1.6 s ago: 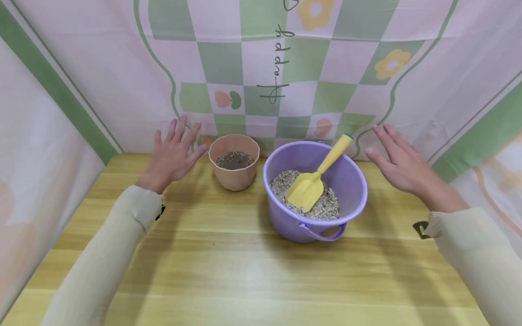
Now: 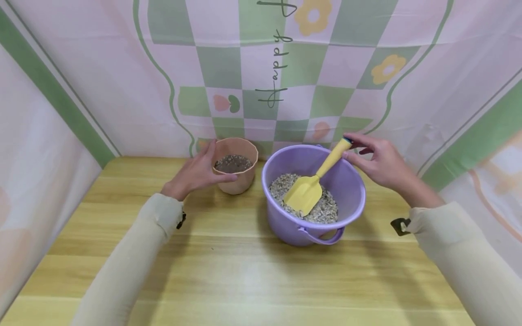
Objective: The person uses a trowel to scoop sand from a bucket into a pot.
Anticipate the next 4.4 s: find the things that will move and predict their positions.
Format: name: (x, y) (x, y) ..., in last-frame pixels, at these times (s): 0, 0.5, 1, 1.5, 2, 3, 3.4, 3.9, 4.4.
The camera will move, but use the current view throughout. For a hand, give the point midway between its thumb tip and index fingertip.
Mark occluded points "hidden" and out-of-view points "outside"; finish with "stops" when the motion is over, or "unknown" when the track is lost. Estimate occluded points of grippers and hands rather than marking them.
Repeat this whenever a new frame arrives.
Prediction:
yellow plastic trowel: (314, 181) (314, 181) (315, 183) (315, 183) (316, 186) (320, 190) stops
right hand: (353, 145) (355, 146) (356, 147) (353, 155) (346, 171) (352, 178) (352, 184) (349, 174) (343, 172)

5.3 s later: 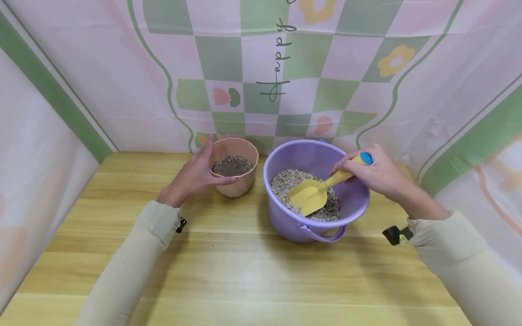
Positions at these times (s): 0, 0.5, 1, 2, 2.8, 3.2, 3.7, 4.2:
yellow plastic trowel: (321, 187) (322, 187) (322, 188) (341, 176) (352, 175) stops
small peach flower pot: hidden hidden (234, 170) hidden (232, 178) (232, 180) (228, 181) (225, 181)
right hand: (345, 168) (346, 168) (348, 169) (370, 154) stops

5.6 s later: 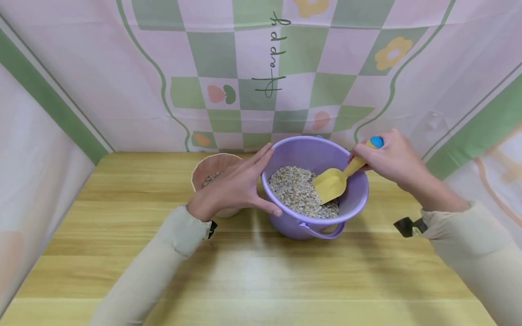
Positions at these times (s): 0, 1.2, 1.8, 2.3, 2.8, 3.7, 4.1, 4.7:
yellow plastic trowel: (342, 176) (337, 178) (334, 179) (331, 180) (330, 179) (319, 179) stops
right hand: (362, 156) (355, 159) (349, 160) (345, 162) (345, 162) (334, 160) stops

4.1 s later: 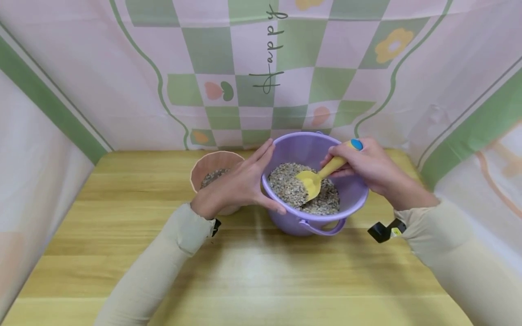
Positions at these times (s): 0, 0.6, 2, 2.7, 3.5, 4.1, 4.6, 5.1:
yellow plastic trowel: (319, 177) (315, 177) (312, 177) (312, 173) (314, 171) (321, 167) (326, 163) (328, 159)
right hand: (334, 156) (333, 156) (338, 153) (340, 149) (347, 145) (360, 142) (367, 138) (371, 134)

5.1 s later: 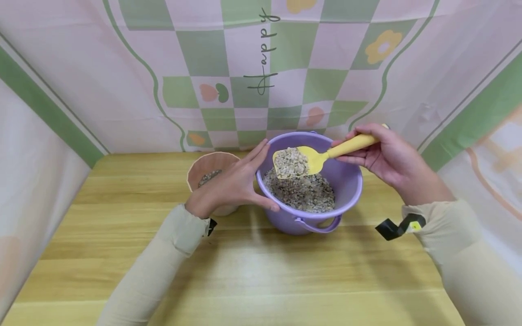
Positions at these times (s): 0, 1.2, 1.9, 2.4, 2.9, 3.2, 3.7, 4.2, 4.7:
yellow plastic trowel: (321, 158) (306, 143) (288, 142) (273, 140) (261, 141) (259, 144) (258, 144) (256, 142) (254, 141)
small peach flower pot: (214, 177) (214, 177) (213, 182) (208, 181) stops
left hand: (285, 174) (227, 171) (219, 177) stops
right hand: (363, 133) (350, 116) (329, 112) (308, 111) (293, 112) (288, 114) (286, 115) (279, 118) (277, 117)

